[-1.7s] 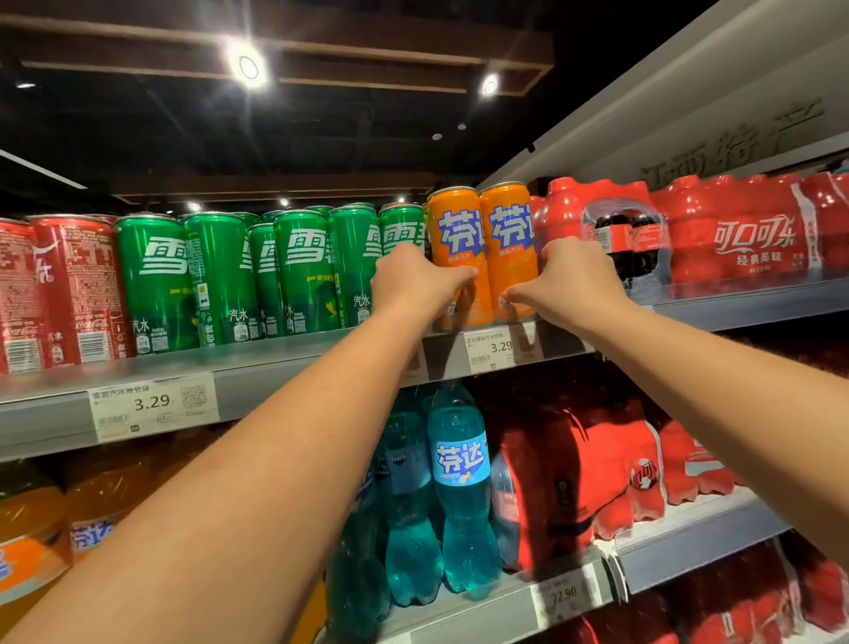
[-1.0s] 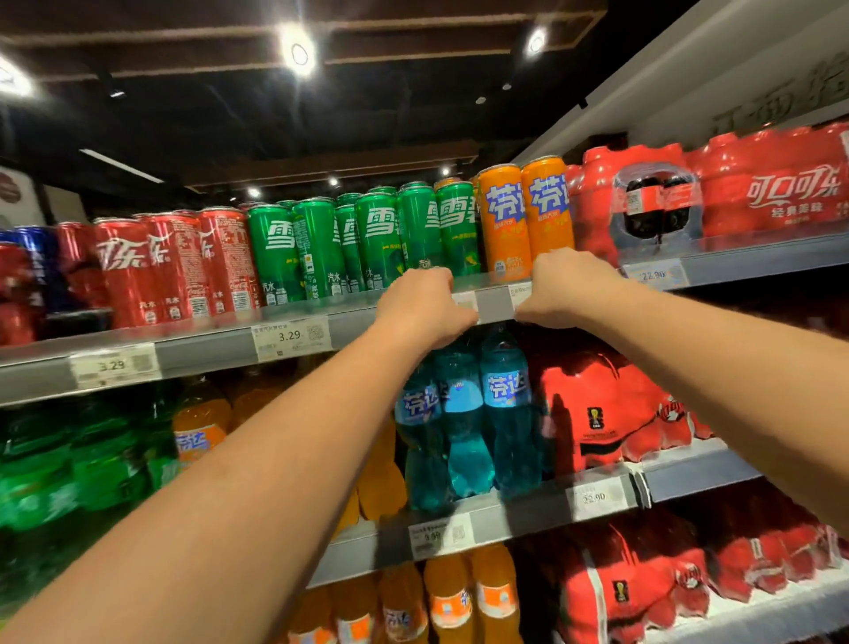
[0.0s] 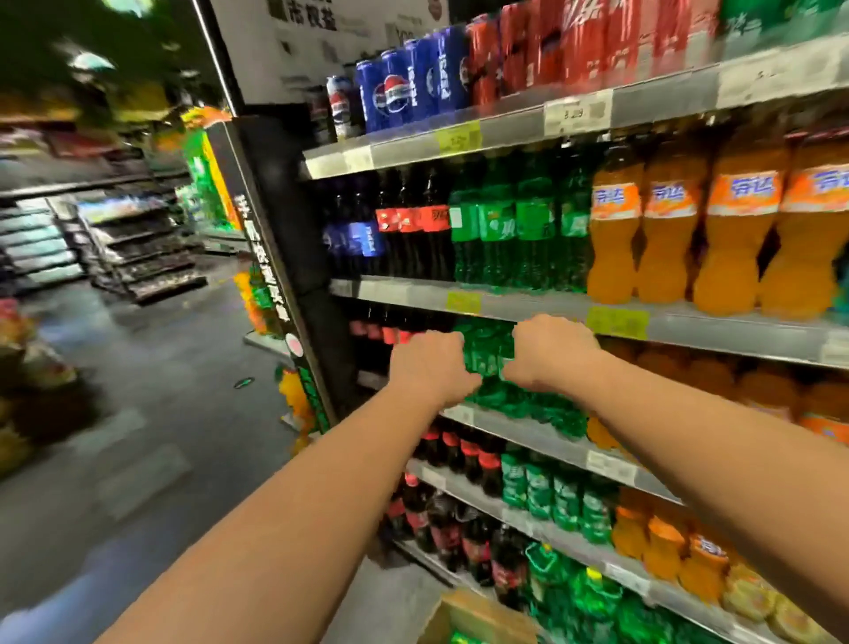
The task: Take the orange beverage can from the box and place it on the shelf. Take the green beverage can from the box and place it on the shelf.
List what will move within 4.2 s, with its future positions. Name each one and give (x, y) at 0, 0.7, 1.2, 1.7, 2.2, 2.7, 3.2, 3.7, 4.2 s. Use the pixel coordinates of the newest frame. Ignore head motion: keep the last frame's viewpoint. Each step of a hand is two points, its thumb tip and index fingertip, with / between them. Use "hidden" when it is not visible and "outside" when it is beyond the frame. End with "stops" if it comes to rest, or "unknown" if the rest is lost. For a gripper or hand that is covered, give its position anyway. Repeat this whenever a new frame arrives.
green Sprite can: hidden outside outside outside outside outside outside outside (453, 631)
green Sprite can: hidden outside outside outside outside outside outside outside (482, 629)
left hand: (486, 373)/(461, 353) (455, 514)/(445, 503) (456, 582)/(454, 568) outside outside outside outside outside (467, 632)/(455, 622)
right hand: (507, 361)/(520, 348) (461, 512)/(476, 512) (473, 585)/(480, 581) outside outside outside outside outside outside/(482, 635)

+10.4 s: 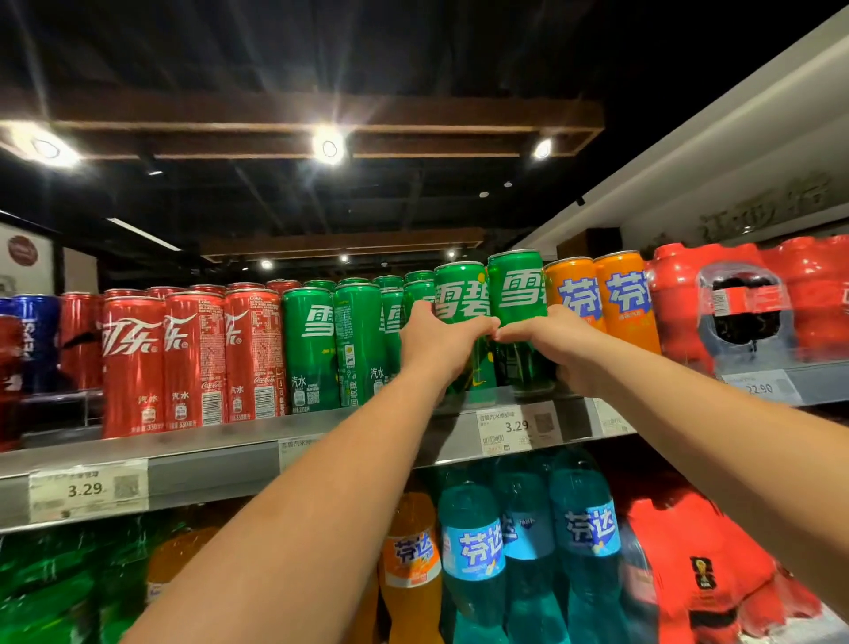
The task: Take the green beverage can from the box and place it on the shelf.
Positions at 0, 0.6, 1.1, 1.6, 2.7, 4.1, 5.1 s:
green Sprite can: (466, 329) (453, 332) (452, 329) (462, 329) (477, 329) (437, 388) hidden
green Sprite can: (521, 321) (513, 327) (515, 325) (519, 324) (528, 319) (520, 391) hidden
left hand: (498, 317)/(451, 309) (490, 312)/(443, 305) (483, 317)/(445, 314) (494, 327)/(455, 330) (498, 343)/(447, 329) outside unknown
right hand: (483, 338)/(507, 321) (488, 336)/(507, 328) (486, 350)/(531, 328) (493, 348)/(540, 328) (512, 357)/(548, 339) outside unknown

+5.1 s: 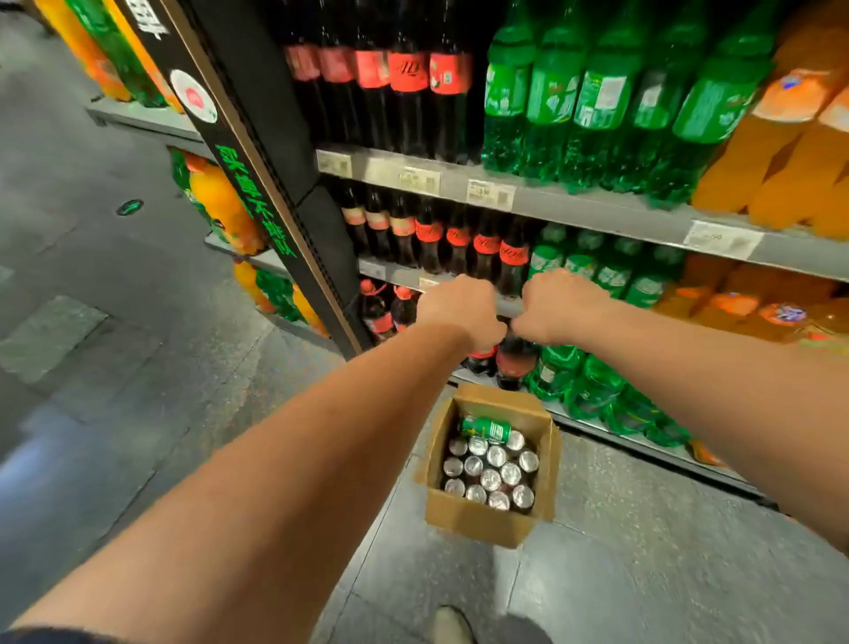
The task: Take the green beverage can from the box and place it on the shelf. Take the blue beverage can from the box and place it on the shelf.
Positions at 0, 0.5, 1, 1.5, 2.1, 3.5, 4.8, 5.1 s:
green Sprite can: (484, 429) (484, 429) (484, 429) (485, 426) (489, 441) (470, 413) (417, 216) (438, 110)
blue Pepsi can: hidden hidden hidden hidden (527, 462) (510, 417) (484, 223) (533, 111)
left hand: (498, 317)/(481, 309) (480, 389)/(474, 378) (478, 424)/(480, 417) (485, 429)/(489, 411) (485, 453)/(483, 427) (480, 436)/(466, 409) (449, 238)/(422, 201) (480, 140)/(445, 89)
right hand: (519, 318)/(530, 314) (510, 386)/(516, 384) (517, 433)/(523, 435) (526, 463)/(526, 447) (524, 458)/(529, 457) (508, 425)/(521, 407) (474, 182)/(512, 161) (520, 28)/(562, 17)

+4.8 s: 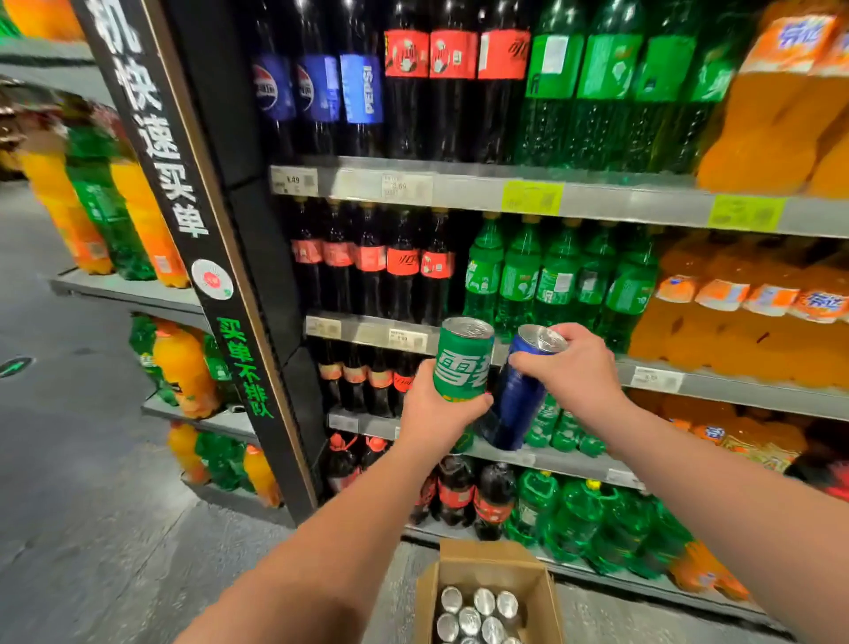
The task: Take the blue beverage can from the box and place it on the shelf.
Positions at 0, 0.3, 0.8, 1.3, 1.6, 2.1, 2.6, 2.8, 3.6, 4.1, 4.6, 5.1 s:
green Sprite can: (460, 382) (497, 312) (661, 214) outside outside outside outside outside outside outside outside outside
blue Pepsi can: (521, 386) (575, 315) (808, 202) outside outside outside outside outside outside outside outside outside
left hand: (491, 400)/(459, 369) (531, 331)/(499, 296) (726, 214)/(672, 178) outside outside outside outside outside outside outside outside outside
right hand: (512, 356)/(535, 339) (557, 267)/(587, 264) (788, 115)/outside outside outside outside outside outside outside outside outside outside

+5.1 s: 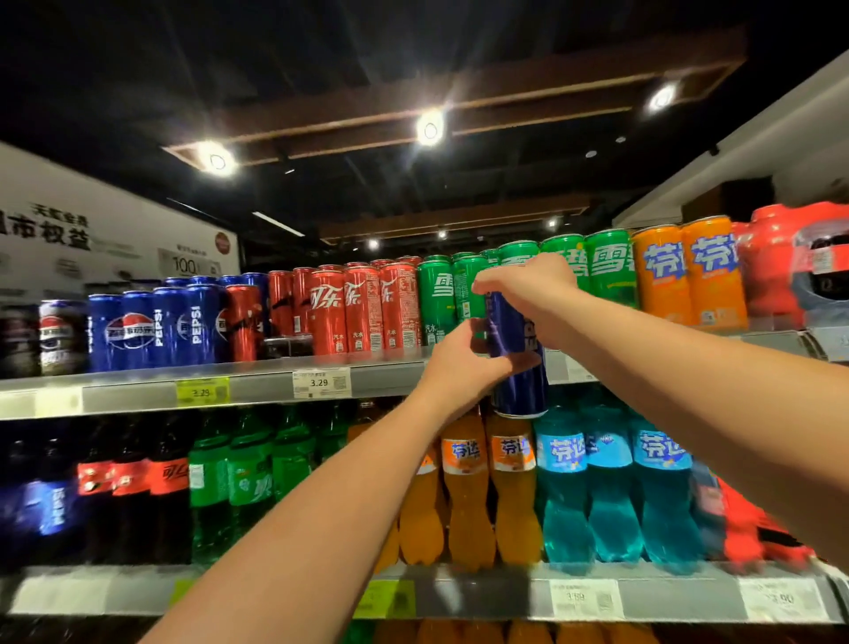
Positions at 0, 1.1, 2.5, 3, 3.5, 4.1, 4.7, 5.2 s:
blue Pepsi can: (515, 348) (83, 388) (96, 313) (59, 313) (75, 333) stops
left hand: (536, 354)/(509, 327) (122, 405)/(101, 375) (106, 318)/(98, 295) (73, 321)/(67, 301) (82, 340)/(90, 324) (71, 347)/(70, 335) (34, 405)/(48, 383) (55, 596)/(79, 560)
right hand: (468, 278)/(498, 277) (118, 362)/(106, 356) (89, 343)/(115, 317) (58, 337)/(74, 320) (67, 355)/(99, 340) (58, 363)/(94, 351) (76, 381)/(101, 375) (101, 575)/(124, 558)

